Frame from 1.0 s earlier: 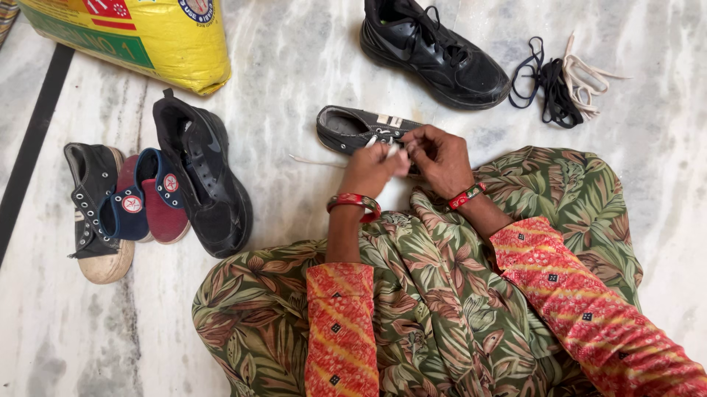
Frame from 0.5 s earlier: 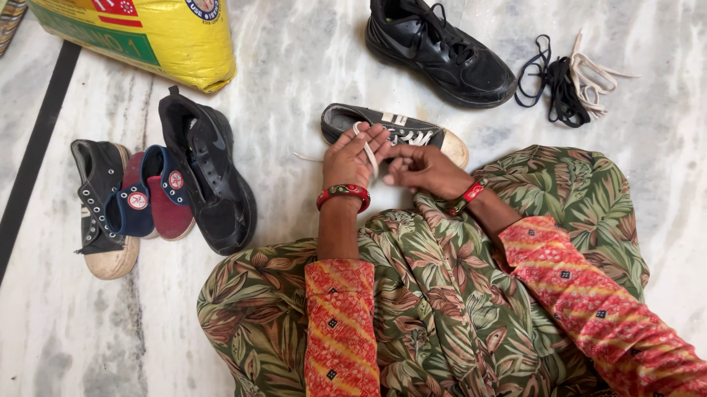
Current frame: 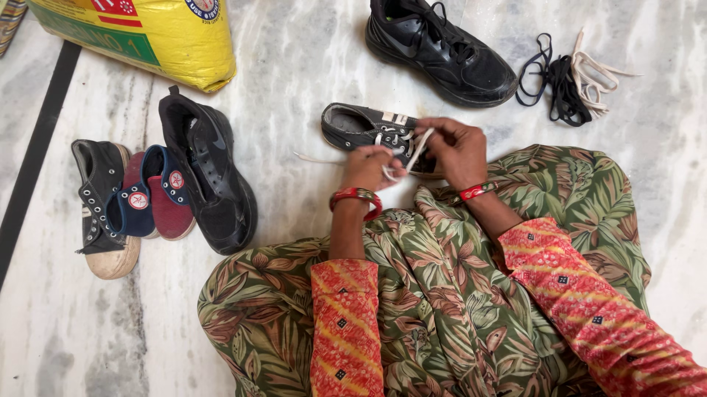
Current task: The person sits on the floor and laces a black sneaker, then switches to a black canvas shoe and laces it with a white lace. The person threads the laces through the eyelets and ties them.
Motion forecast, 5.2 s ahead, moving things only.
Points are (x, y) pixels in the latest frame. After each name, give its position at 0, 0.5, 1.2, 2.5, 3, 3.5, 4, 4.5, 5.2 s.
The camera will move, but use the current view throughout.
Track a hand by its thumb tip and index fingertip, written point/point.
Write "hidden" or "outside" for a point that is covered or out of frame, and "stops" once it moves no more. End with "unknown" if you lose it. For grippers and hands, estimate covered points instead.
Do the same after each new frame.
black canvas shoe with white stripes and cream toe cap: (392, 138) (395, 141) (396, 147) (401, 149) (401, 151) (401, 156) (397, 156) (395, 157) (394, 151)
white shoelace: (404, 154) (408, 153) (408, 142) (408, 141) (407, 145) (409, 144) (409, 146) (410, 155) (421, 129)
left hand: (388, 153)/(394, 152) (373, 150)/(372, 149) (402, 148)/(392, 137) (399, 140)/(397, 142) (399, 144)/(399, 145) (400, 138)/(397, 142) (397, 124)/(394, 124) (402, 123)/(399, 123) (368, 158)/(363, 144)
right hand: (428, 133)/(420, 121) (431, 133)/(432, 123) (417, 149)/(417, 145) (414, 151)/(413, 142) (411, 148)/(418, 139) (410, 150)/(412, 141) (409, 153)/(410, 140) (412, 137)/(404, 132) (484, 91)/(475, 94)

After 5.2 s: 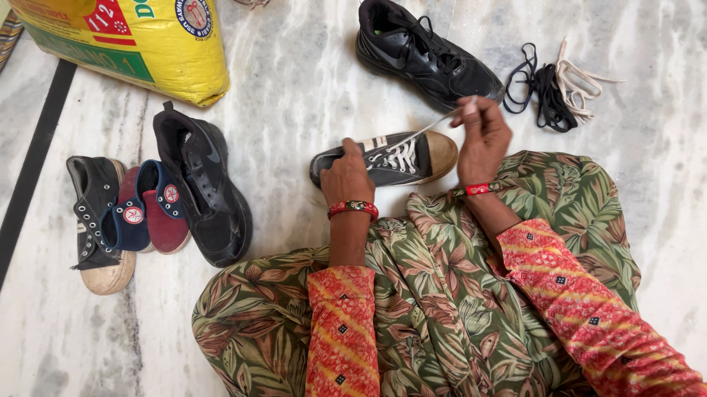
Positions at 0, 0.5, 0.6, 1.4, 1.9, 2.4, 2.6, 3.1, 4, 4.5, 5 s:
white shoelace: (409, 140) (409, 139) (402, 149) (382, 155) (381, 162) (384, 166) (381, 165) (385, 165) (377, 161) (390, 137) (402, 139)
left hand: (358, 169)/(353, 155) (362, 176)/(355, 170) (377, 171)/(358, 157) (362, 169)/(359, 154) (361, 169)/(355, 154) (366, 172)/(353, 149) (364, 169)/(352, 149) (367, 167)/(351, 147) (368, 163)/(352, 143) (372, 159)/(355, 142) (372, 158)/(354, 143)
right hand: (469, 103)/(460, 105) (475, 101)/(469, 100) (447, 116)/(442, 111) (391, 153)/(389, 148) (395, 163)/(380, 155) (384, 161)/(376, 158) (387, 163)/(374, 156) (378, 157)/(378, 153) (389, 174)/(383, 153) (385, 172)/(381, 162) (459, 81)/(458, 85)

